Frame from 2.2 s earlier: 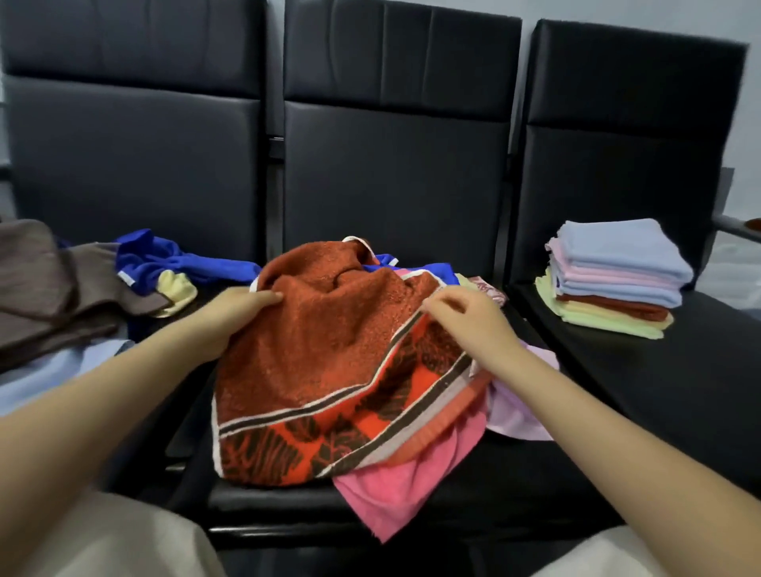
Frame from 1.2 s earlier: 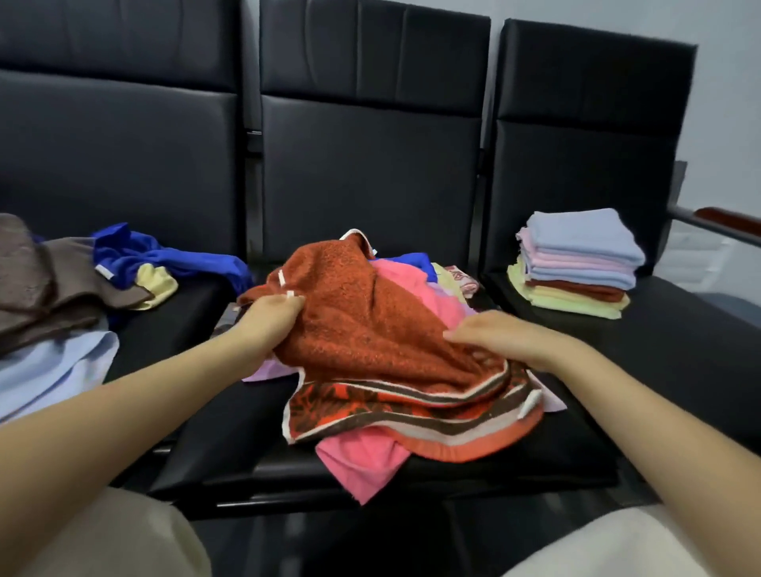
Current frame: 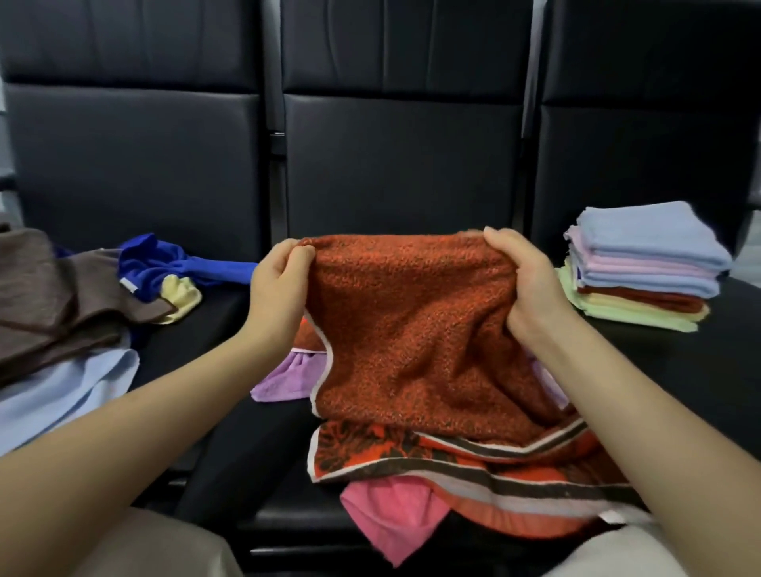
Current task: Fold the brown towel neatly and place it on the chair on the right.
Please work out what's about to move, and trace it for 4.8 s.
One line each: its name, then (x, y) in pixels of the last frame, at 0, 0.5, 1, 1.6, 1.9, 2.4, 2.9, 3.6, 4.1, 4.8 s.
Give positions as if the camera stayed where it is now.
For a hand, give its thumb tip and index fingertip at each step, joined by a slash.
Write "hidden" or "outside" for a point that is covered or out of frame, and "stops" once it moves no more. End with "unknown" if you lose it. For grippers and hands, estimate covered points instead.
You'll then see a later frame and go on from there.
brown towel with orange leaf border: (416, 363) (413, 405) (392, 389) (368, 424) (356, 413) (373, 359) (411, 316) (417, 372) (418, 382) (435, 379)
left hand: (307, 248)/(310, 268) (363, 325)/(341, 321) (275, 265)/(286, 289) (240, 319)/(256, 338) (225, 288)/(244, 299) (250, 219)/(262, 235) (317, 163)/(332, 191) (324, 296)/(325, 312) (423, 500)/(432, 459) (406, 306)/(383, 343)
right hand: (475, 232)/(465, 240) (426, 316)/(420, 326) (413, 300)/(419, 312) (304, 322)/(320, 303) (303, 320)/(303, 318) (420, 220)/(423, 226) (523, 150)/(529, 155) (483, 282)/(481, 298) (519, 445)/(558, 459) (514, 343)/(491, 348)

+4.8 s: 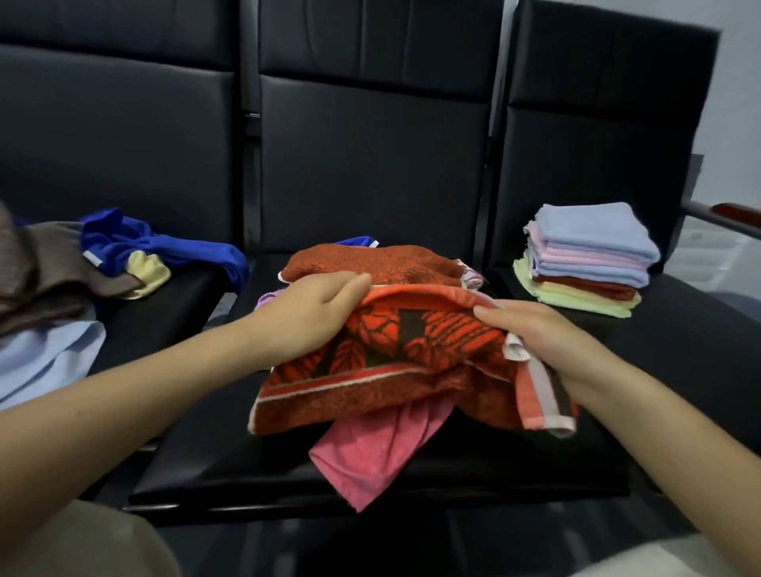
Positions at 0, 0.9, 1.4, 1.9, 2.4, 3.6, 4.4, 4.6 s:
brown towel with orange leaf border: (398, 345) (393, 348) (386, 352) (397, 351) (372, 347) (390, 353) (387, 352) (383, 330)
left hand: (374, 278)/(352, 313) (352, 354)/(369, 332) (345, 361)/(374, 326) (352, 332)/(307, 329) (318, 304)/(312, 309) (321, 330)/(314, 340) (301, 255)/(297, 257) (317, 240)/(308, 250)
right hand: (467, 314)/(448, 319) (490, 323)/(494, 316) (462, 351)/(457, 331) (483, 295)/(484, 310) (427, 268)/(418, 266) (458, 337)/(453, 347) (465, 309)/(468, 310) (479, 254)/(479, 256)

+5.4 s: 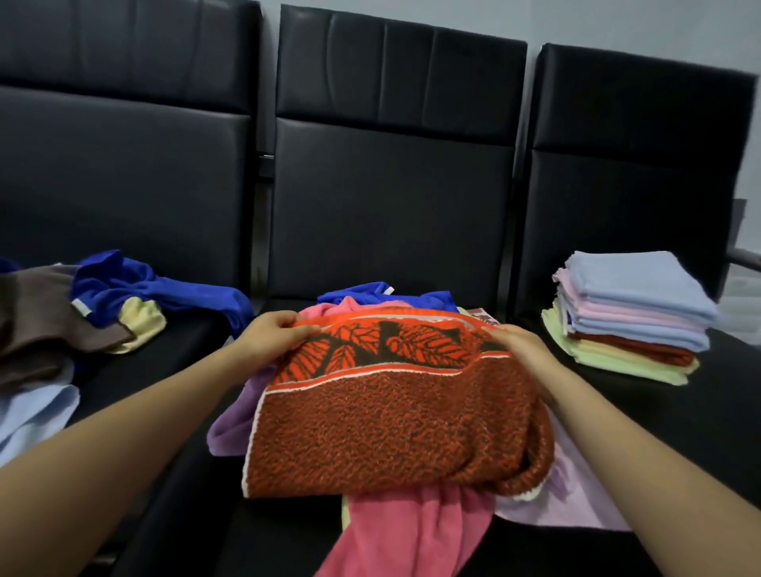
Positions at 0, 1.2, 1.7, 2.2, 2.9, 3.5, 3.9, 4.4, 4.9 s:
brown towel with orange leaf border: (398, 410) (412, 229) (398, 411) (376, 430) (398, 419) (393, 435) (409, 444) (401, 444) (408, 432)
left hand: (320, 329)/(305, 342) outside (284, 227)/(277, 241) (292, 265)/(278, 243) (431, 526)/(417, 495) (403, 550)/(416, 498) outside/(418, 493) outside/(415, 556) (400, 521)/(384, 501)
right hand: (474, 335)/(476, 334) (653, 51)/(637, 56) (561, 273)/(566, 271) (479, 283)/(495, 272) (515, 465)/(507, 458) (536, 428)/(525, 429) (604, 475)/(603, 502) (572, 500)/(581, 463) (476, 550)/(473, 516)

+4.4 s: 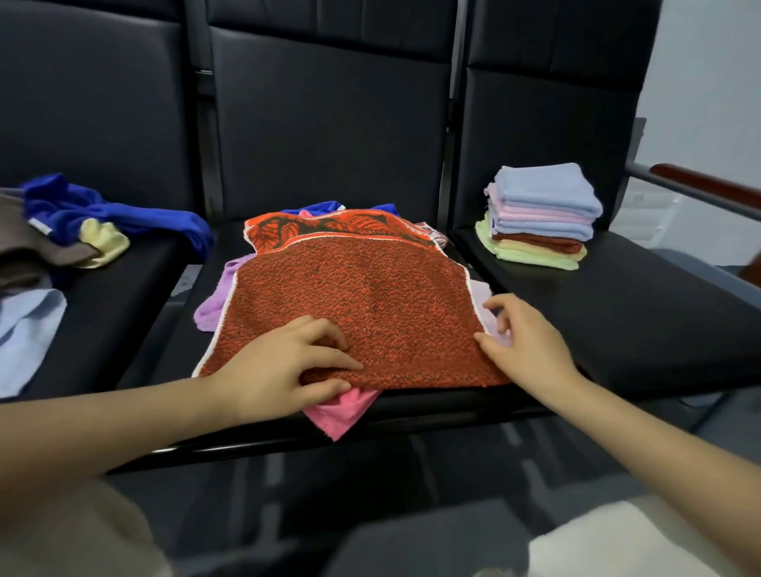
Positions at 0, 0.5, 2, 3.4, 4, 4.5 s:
brown towel with orange leaf border: (351, 303) (355, 289) (353, 287) (360, 279) (334, 289) (278, 293)
left hand: (350, 385)/(363, 367) (348, 333)/(339, 336) (259, 234)/(260, 243) (307, 291)/(315, 283) (317, 276)/(320, 276) (236, 276)/(238, 282)
right hand: (473, 332)/(481, 309) (405, 361)/(405, 348) (452, 218)/(443, 219) (425, 204)/(410, 211) (352, 243)/(366, 236) (316, 257)/(344, 270)

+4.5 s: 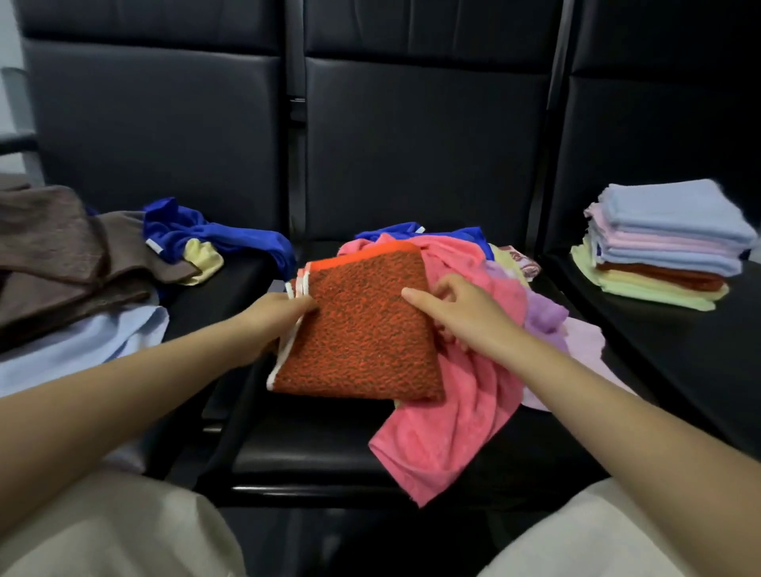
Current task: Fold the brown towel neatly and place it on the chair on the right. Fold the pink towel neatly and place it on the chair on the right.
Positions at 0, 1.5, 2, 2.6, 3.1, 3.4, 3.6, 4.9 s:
brown towel with orange leaf border: (360, 327) outside outside outside stops
pink towel: (464, 381) (464, 381) (464, 381) (447, 349) (452, 367) (452, 365) (457, 355) (436, 321)
left hand: (317, 303)/(317, 308) (699, 332)/(680, 304) (641, 305)/(627, 284) (389, 277)/(387, 292) (477, 321)/(464, 328) (480, 315)/(481, 325) (428, 279)/(432, 283) (289, 245)/(300, 242)
right hand: (401, 289)/(429, 303) outside outside (500, 274)/(502, 275) (496, 297)/(497, 296) (514, 289)/(514, 300) (551, 262)/(546, 265) (545, 200)/(516, 210)

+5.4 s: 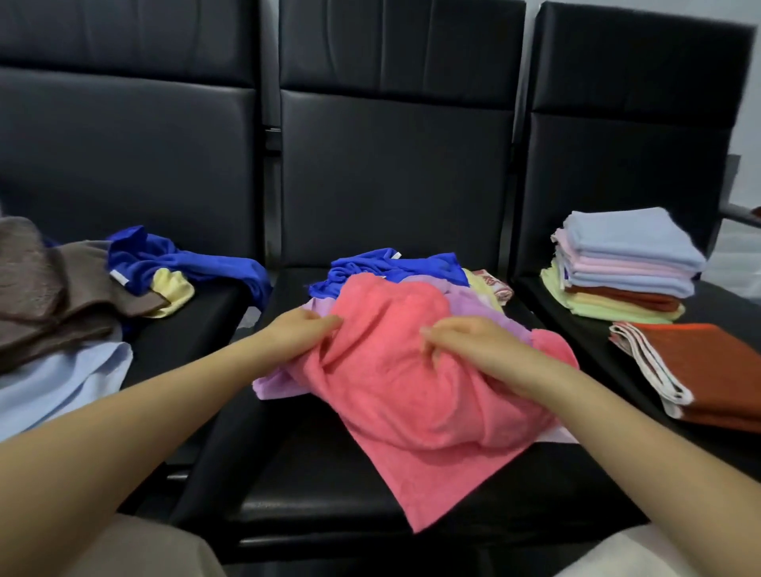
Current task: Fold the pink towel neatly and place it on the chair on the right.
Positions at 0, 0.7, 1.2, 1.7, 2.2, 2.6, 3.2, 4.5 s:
pink towel: (416, 387) (372, 408) (377, 407) (389, 376) (397, 400) (394, 378) (405, 357) (418, 380)
left hand: (339, 315)/(331, 339) (303, 304)/(287, 305) (309, 295)/(313, 292) (290, 296)/(302, 281) (350, 308)/(333, 329) (296, 254)/(313, 269) (293, 242)/(302, 247) (447, 475)/(425, 478)
right hand: (415, 333)/(421, 359) (375, 378)/(367, 383) (356, 372)/(380, 367) (440, 252)/(433, 261) (407, 349)/(402, 331) (429, 329)/(426, 325) (483, 230)/(477, 240) (481, 450)/(495, 431)

